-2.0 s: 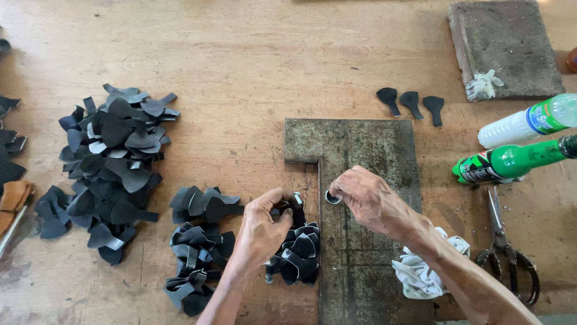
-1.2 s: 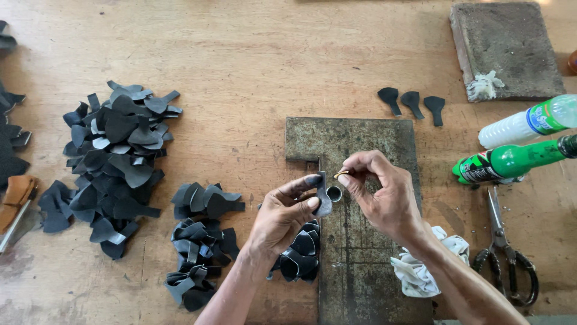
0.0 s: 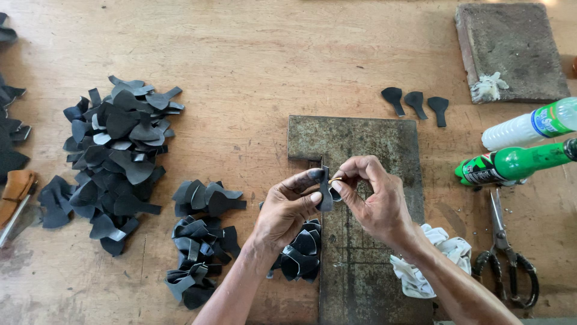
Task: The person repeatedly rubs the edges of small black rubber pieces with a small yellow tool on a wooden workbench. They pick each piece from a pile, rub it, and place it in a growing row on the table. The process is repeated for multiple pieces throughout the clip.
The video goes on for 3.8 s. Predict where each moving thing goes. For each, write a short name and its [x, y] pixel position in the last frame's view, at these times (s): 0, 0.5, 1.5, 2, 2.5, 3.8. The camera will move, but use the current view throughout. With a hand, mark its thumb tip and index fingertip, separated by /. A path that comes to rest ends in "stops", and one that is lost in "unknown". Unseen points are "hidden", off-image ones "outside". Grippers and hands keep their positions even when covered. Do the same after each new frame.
small yellow tool: [336, 180] [335, 187] [335, 200] [347, 185] [343, 190] [337, 197]
right hand: [334, 186]/[345, 173] [335, 193]/[344, 176] [336, 204]/[347, 190] [348, 190]/[364, 177] [343, 197]/[352, 177] [336, 203]/[347, 190]

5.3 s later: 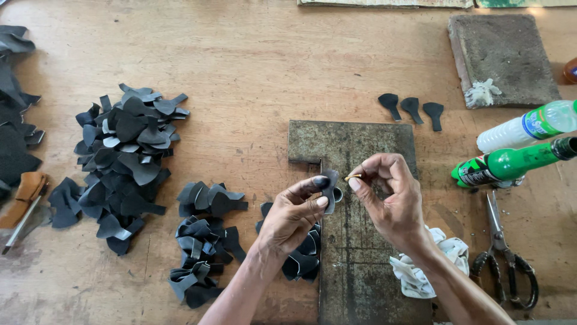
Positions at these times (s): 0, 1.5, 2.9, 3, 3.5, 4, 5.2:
small yellow tool: [354, 177] [349, 175] [340, 204] [343, 204] [360, 210] [375, 209] [338, 188]
black rubber piece: [329, 190] [329, 187] [325, 182] [325, 181] [324, 175] [361, 103] [367, 98]
left hand: [322, 199]/[323, 182] [323, 197]/[324, 176] [320, 200]/[319, 173] [320, 200]/[319, 173] [324, 195]/[319, 171] [367, 106]/[368, 96] [306, 213]/[288, 197]
right hand: [353, 181]/[367, 168] [351, 181]/[366, 169] [341, 209]/[351, 198] [345, 208]/[357, 198] [361, 217]/[370, 206] [375, 215]/[384, 205] [342, 192]/[336, 178]

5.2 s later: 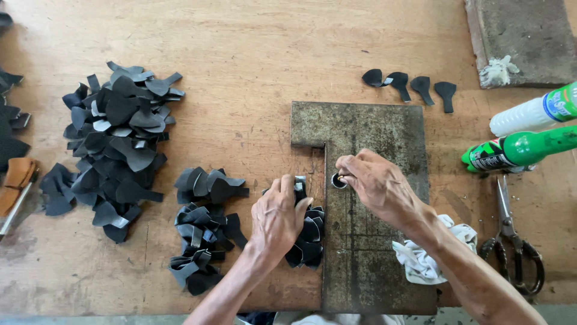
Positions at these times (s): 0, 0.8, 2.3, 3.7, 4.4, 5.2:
small yellow tool: [342, 173] [343, 178] [349, 166] [343, 173] [341, 181] [341, 192]
black rubber piece: [299, 189] [293, 184] [317, 185] [329, 181] [328, 182] [323, 174]
left hand: [308, 199]/[290, 183] [308, 189]/[300, 187] [312, 186]/[314, 169] [323, 183]/[324, 162] [320, 183]/[322, 163] [315, 178]/[312, 153]
right hand: [345, 178]/[339, 164] [342, 181]/[341, 167] [348, 173]/[357, 154] [343, 178]/[349, 160] [342, 188]/[347, 170] [342, 199]/[349, 180]

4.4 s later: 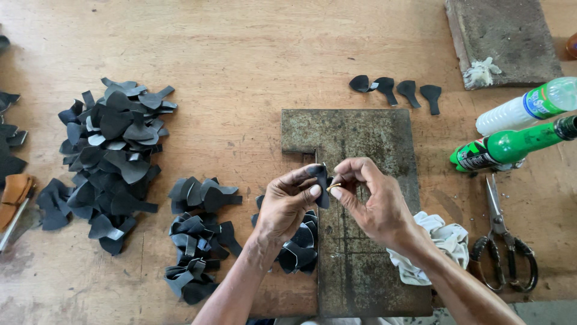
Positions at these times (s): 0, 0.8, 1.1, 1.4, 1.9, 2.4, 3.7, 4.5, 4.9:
small yellow tool: [334, 185] [334, 196] [346, 180] [350, 173] [336, 198] [358, 177] [331, 184] [320, 199] [323, 192]
black rubber piece: [322, 187] [317, 179] [317, 181] [308, 188] [311, 169] [318, 189] [312, 187] [308, 181] [307, 179]
left hand: [314, 188]/[316, 168] [309, 184]/[305, 159] [306, 176]/[302, 171] [299, 173]/[296, 164] [304, 175]/[297, 152] [315, 189]/[316, 172] [311, 182]/[305, 171] [303, 176]/[298, 168] [302, 175]/[296, 166]
right hand: [335, 192]/[340, 174] [335, 202]/[342, 184] [346, 186]/[357, 166] [349, 178]/[360, 162] [344, 206]/[339, 181] [358, 181]/[361, 159] [330, 189]/[336, 167] [320, 203]/[327, 184] [321, 196]/[331, 181]

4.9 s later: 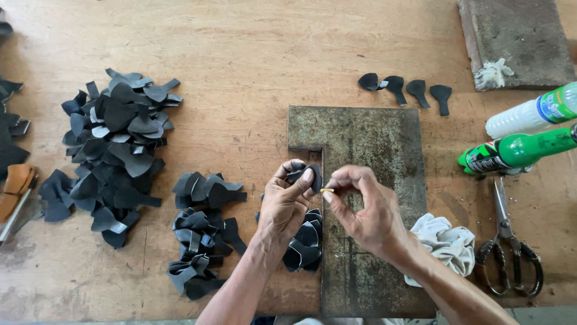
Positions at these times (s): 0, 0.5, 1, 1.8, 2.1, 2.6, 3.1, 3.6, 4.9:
small yellow tool: [327, 190] [328, 194] [345, 174] [339, 174] [337, 176] [342, 176] [331, 188] [334, 192] [337, 213]
black rubber piece: [311, 177] [310, 176] [317, 177] [321, 185] [321, 186] [321, 184] [316, 179] stops
left hand: [306, 173]/[300, 164] [304, 172]/[297, 164] [316, 185]/[316, 173] [318, 186]/[317, 177] [320, 186]/[320, 180] [318, 183]/[321, 177] [313, 181]/[313, 171] stops
right hand: [326, 195]/[336, 180] [328, 200]/[337, 188] [349, 181]/[347, 173] [340, 181]/[349, 162] [337, 183]/[351, 167] [342, 180]/[355, 167] [330, 194]/[342, 181] [335, 200]/[346, 186] [338, 219]/[349, 204]

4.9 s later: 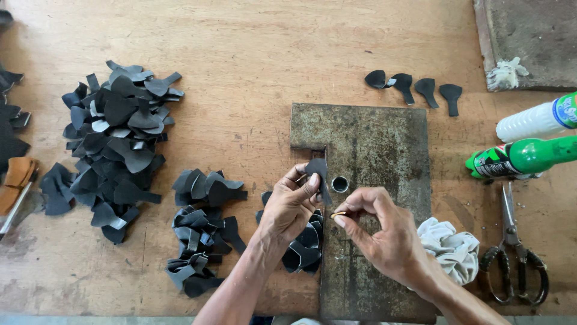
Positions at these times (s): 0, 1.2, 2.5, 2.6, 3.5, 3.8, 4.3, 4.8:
small yellow tool: [338, 214] [362, 190] [351, 177] [350, 175] [347, 165] [342, 174] [341, 180] [336, 196]
black rubber piece: [318, 175] [353, 82] stops
black rubber piece: hidden [296, 201] [316, 187] [321, 185] [333, 182] [330, 181] [326, 183] [321, 177]
left hand: [314, 175]/[315, 167] [346, 101]/[349, 100] [315, 191]/[316, 174] [314, 190]/[315, 171] [324, 183]/[325, 163] [321, 183]/[323, 161] [317, 188]/[319, 162] [316, 181]/[315, 154]
right hand: [339, 220]/[351, 205] [369, 198]/[369, 189] [357, 183]/[354, 176] [356, 182]/[355, 176] [345, 171]/[359, 159] [340, 180]/[354, 166] [341, 186]/[354, 169] [335, 202]/[347, 186]

